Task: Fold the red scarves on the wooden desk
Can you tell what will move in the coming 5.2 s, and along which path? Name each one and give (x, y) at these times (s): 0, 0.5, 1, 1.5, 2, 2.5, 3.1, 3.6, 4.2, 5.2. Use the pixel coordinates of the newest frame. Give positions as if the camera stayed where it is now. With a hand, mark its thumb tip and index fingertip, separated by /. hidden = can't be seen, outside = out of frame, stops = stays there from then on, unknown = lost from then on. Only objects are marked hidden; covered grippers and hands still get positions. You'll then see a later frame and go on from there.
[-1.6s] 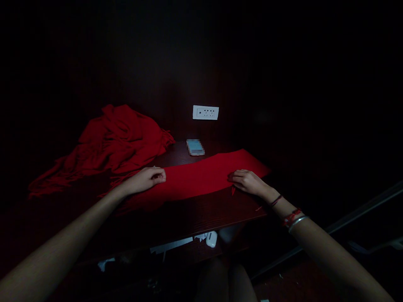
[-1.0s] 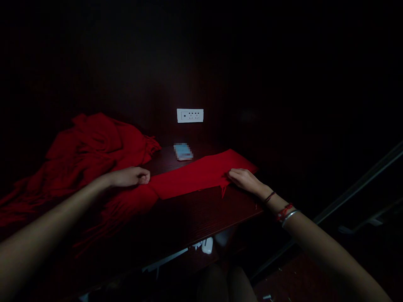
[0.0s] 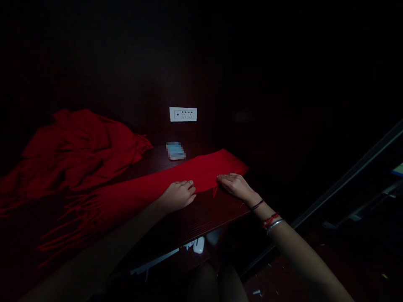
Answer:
left hand: (193, 193)/(192, 192) (191, 186)/(193, 185) (196, 187)/(196, 175) (192, 182)/(198, 180) (194, 184)/(199, 183) (181, 190)/(189, 187) (179, 191)/(181, 188) (168, 194)/(175, 189) (104, 196)/(113, 194) (117, 205)/(121, 189)
right hand: (221, 184)/(216, 181) (219, 187)/(216, 183) (219, 182)/(216, 180) (220, 181)/(218, 181) (222, 180)/(217, 176) (223, 181)/(218, 179) (199, 192)/(194, 188) (200, 187)/(197, 185) (199, 190)/(196, 189) (165, 196)/(164, 195)

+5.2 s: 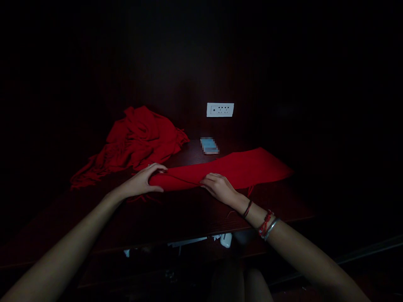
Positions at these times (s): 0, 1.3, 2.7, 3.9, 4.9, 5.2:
left hand: (165, 186)/(167, 174) (179, 175)/(175, 177) (168, 187)/(169, 186) (176, 200)/(175, 202) (173, 198)/(176, 198) (213, 199)/(214, 188)
right hand: (202, 186)/(201, 186) (205, 197)/(201, 199) unknown

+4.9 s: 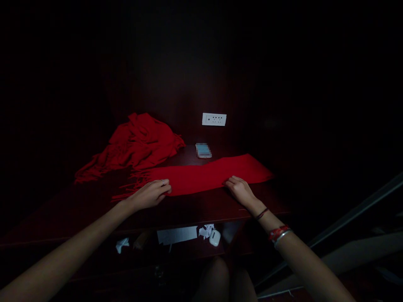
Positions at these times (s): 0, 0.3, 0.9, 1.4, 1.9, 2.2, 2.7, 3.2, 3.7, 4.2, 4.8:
left hand: (167, 193)/(170, 194) (202, 195)/(203, 186) (202, 188)/(204, 188) (205, 182)/(204, 181) (198, 182)/(190, 170) unknown
right hand: (225, 186)/(224, 186) (225, 185)/(223, 184) (244, 182)/(240, 180) (234, 170)/(231, 164) (229, 167)/(229, 161) (218, 172)/(215, 163) (237, 164)/(236, 160) (220, 168)/(218, 162) (237, 159)/(239, 156) (210, 183)/(207, 174) (199, 182)/(197, 172)

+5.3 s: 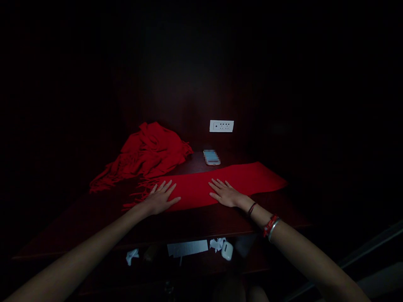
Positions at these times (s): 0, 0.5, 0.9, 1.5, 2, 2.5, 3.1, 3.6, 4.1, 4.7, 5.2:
red fringed scarf: (204, 188) (203, 188) (202, 189) (202, 190) (201, 189) (201, 188) (202, 189) (204, 187) (205, 188) (205, 188) (219, 180)
left hand: (181, 198)/(177, 184) (187, 187)/(182, 178) stops
right hand: (209, 193)/(208, 183) (210, 183)/(212, 175) (198, 185)/(199, 175) (199, 180)/(200, 171) (227, 176)/(227, 169) (245, 168)/(245, 163) (245, 178)/(241, 172) (201, 205)/(195, 194) (177, 212)/(174, 206) (160, 211)/(159, 212) (192, 178)/(186, 175)

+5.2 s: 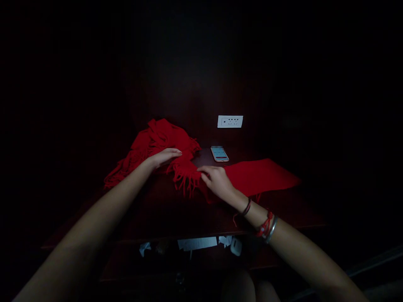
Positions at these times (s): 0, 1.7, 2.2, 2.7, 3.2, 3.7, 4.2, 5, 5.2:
red fringed scarf: (230, 177) (265, 172) (260, 172) (256, 175) stops
left hand: (183, 156)/(183, 156) (269, 140)/(268, 140) unknown
right hand: (203, 175)/(196, 172) (304, 163)/(296, 160) (275, 170)/(283, 163) unknown

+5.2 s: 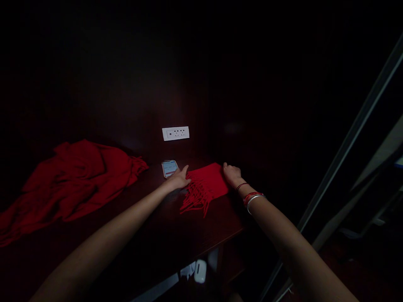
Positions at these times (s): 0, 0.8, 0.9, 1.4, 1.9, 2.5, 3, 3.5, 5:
red fringed scarf: (206, 184) (206, 183) (207, 183) (207, 184) (207, 187) (208, 183) (205, 184) (207, 184) (171, 205)
left hand: (191, 180)/(187, 167) (198, 173)/(199, 172) (201, 173)/(201, 169) (208, 183)/(201, 174) (206, 181)/(197, 173) (208, 179)/(201, 173) (177, 186)/(171, 178) (162, 193)/(159, 187) (146, 192)/(142, 185)
right hand: (227, 169)/(226, 168) (226, 166)/(223, 166) (223, 167)/(220, 166) (211, 174)/(213, 168) (209, 174)/(210, 169) (215, 179)/(220, 173) (222, 178)/(225, 175) (224, 178)/(227, 178) (177, 189)/(181, 179)

